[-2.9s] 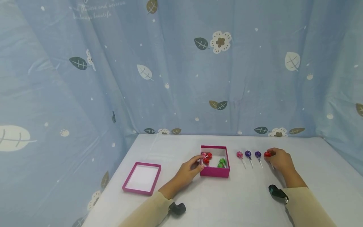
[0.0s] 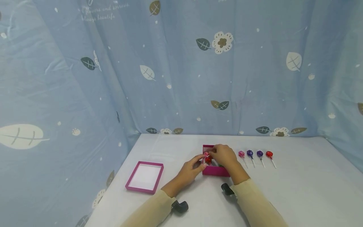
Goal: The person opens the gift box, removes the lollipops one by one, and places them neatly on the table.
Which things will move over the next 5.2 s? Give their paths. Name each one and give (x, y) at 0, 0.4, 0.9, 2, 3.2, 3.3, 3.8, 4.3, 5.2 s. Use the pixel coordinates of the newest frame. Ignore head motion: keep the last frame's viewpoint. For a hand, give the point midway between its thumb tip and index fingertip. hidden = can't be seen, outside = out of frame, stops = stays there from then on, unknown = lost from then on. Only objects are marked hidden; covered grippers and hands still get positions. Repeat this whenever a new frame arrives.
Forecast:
red lollipop: (210, 156) (211, 156) (213, 155) (219, 148) (240, 143) (243, 144) (255, 147) (266, 149) (281, 154)
right hand: (211, 153) (211, 156) (211, 159) (215, 149) (239, 143) (242, 144) (255, 148) (266, 150) (282, 156)

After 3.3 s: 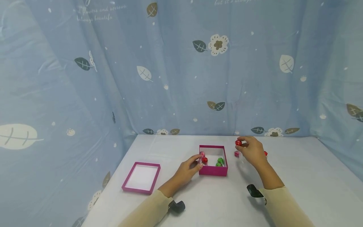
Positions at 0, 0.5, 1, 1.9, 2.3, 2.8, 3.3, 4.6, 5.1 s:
red lollipop: (238, 144) (250, 147) (260, 149) (275, 154) stops
right hand: (238, 144) (250, 147) (261, 150) (276, 155) (276, 157) (277, 157) (278, 155) (239, 147) (218, 148)

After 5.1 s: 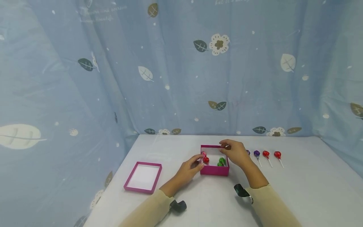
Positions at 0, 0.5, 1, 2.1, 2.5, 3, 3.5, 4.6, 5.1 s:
red lollipop: (206, 160) (206, 160) (207, 160) (209, 152) (212, 147) (217, 146) (224, 147) (245, 150) (258, 153)
right hand: (219, 148) (207, 155) (204, 159) (206, 154) (208, 149) (213, 146) (221, 147) (243, 151) (257, 153)

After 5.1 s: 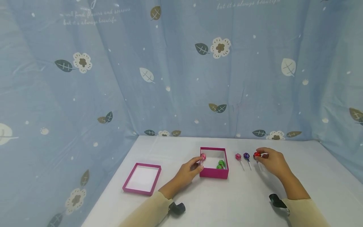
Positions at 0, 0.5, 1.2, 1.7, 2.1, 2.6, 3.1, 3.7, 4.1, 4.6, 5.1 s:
red lollipop: (258, 155) (270, 156) (282, 157) (285, 159) (286, 162) (287, 172) (288, 176) stops
right hand: (257, 156) (270, 158) (284, 159) (288, 160) (286, 163) (286, 173) (287, 177) (287, 174) (279, 166) (257, 157) (233, 151)

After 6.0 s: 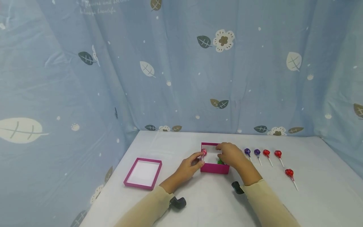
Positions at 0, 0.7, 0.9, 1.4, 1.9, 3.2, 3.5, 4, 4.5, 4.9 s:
green lollipop: hidden hidden hidden (217, 159) (216, 155) (224, 145) (229, 145) (242, 149) (253, 155) (263, 161)
right hand: (216, 154) (215, 157) (214, 159) (215, 163) (212, 160) (222, 146) (227, 146) (239, 150) (252, 156) (261, 163)

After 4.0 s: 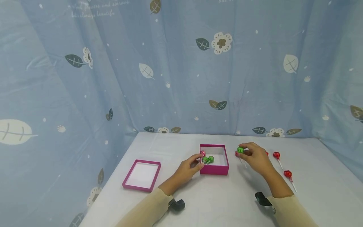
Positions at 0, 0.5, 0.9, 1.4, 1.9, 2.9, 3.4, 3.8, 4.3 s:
green lollipop: (240, 151) (251, 157) (261, 162) (270, 166) (272, 171) (274, 172) (275, 176) stops
right hand: (238, 151) (250, 157) (260, 164) (269, 168) (271, 172) (273, 174) (266, 168) (247, 162) (232, 156)

